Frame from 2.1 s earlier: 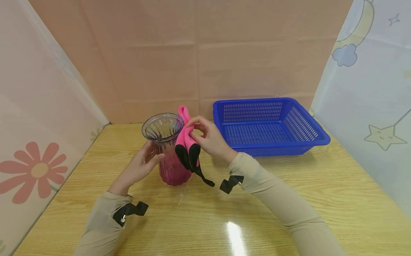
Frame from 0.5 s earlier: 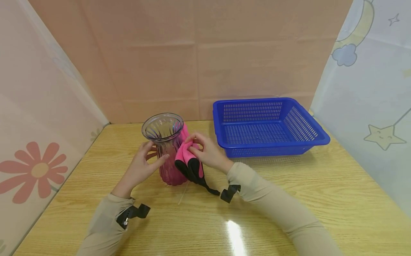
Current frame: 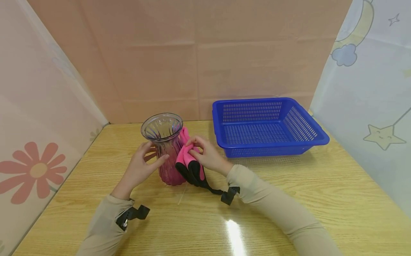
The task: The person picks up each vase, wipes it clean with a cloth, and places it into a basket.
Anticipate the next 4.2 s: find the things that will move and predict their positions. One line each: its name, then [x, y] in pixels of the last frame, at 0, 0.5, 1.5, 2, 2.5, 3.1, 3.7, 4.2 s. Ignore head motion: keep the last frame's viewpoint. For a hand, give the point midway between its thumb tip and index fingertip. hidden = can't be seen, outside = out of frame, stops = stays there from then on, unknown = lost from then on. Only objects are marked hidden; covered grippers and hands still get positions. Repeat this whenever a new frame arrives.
pink cloth with black trim: [189, 159] [191, 160] [193, 161] [189, 157] [185, 150] [187, 140] [185, 147] [186, 155]
right hand: [189, 150] [190, 152] [192, 154] [189, 149] [187, 139] [192, 127] [187, 136] [186, 145]

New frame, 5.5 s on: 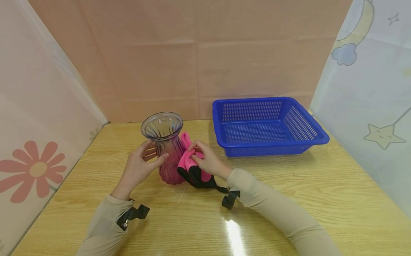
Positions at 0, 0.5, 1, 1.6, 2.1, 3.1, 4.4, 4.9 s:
pink cloth with black trim: [193, 161] [188, 159] [186, 149] [188, 138] [186, 143] [190, 158] [187, 152] [186, 145]
right hand: [192, 155] [189, 150] [188, 138] [192, 126] [190, 132] [190, 149] [187, 142] [189, 133]

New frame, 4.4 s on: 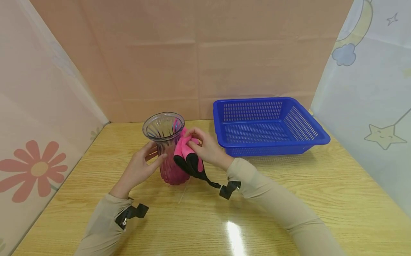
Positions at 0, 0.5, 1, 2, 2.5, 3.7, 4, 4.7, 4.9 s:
pink cloth with black trim: [187, 152] [187, 145] [188, 141] [206, 155] [220, 162] [261, 172] [258, 178] [249, 185] [246, 185]
right hand: [188, 142] [190, 133] [194, 130] [211, 146] [227, 155] [269, 167] [264, 173] [245, 183] [241, 186]

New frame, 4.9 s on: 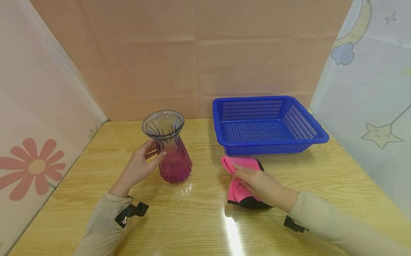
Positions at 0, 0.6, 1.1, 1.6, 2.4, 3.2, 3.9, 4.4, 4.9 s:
purple and pink glass vase: [170, 144] [169, 145] [169, 145] [170, 145] [170, 145] [170, 145] [170, 145] [173, 144] [184, 143]
pink cloth with black trim: [245, 183] [243, 184] [243, 185] [243, 185] [263, 183] stops
right hand: [240, 184] [231, 187] [225, 191] [225, 191] [249, 157] [280, 144] [286, 143] stops

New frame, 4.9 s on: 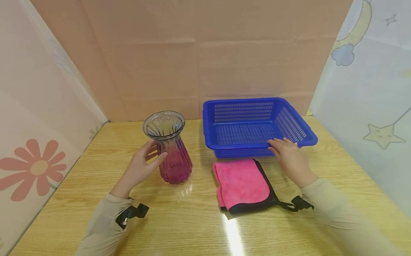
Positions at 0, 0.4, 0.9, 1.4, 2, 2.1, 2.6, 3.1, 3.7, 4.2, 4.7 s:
purple and pink glass vase: [170, 146] [178, 146] [186, 145] [189, 144] [188, 145] [188, 145] [188, 144] [187, 145] [185, 143] [183, 138] [183, 133]
left hand: [165, 146] [172, 146] [181, 145] [188, 147] [191, 154] [191, 154] [190, 155] [188, 158] [186, 154] [182, 149] [180, 144]

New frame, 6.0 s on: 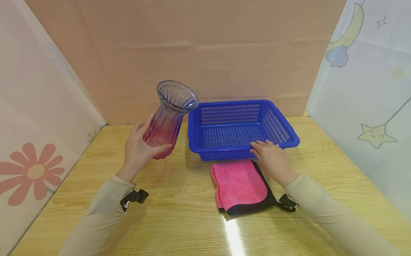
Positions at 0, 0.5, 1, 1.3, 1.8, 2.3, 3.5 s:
purple and pink glass vase: [168, 119] [171, 115] [176, 111] [180, 107] [191, 98] [202, 95] [218, 92]
left hand: [162, 130] [165, 125] [169, 121] [172, 118] [181, 112] [192, 107] [214, 99]

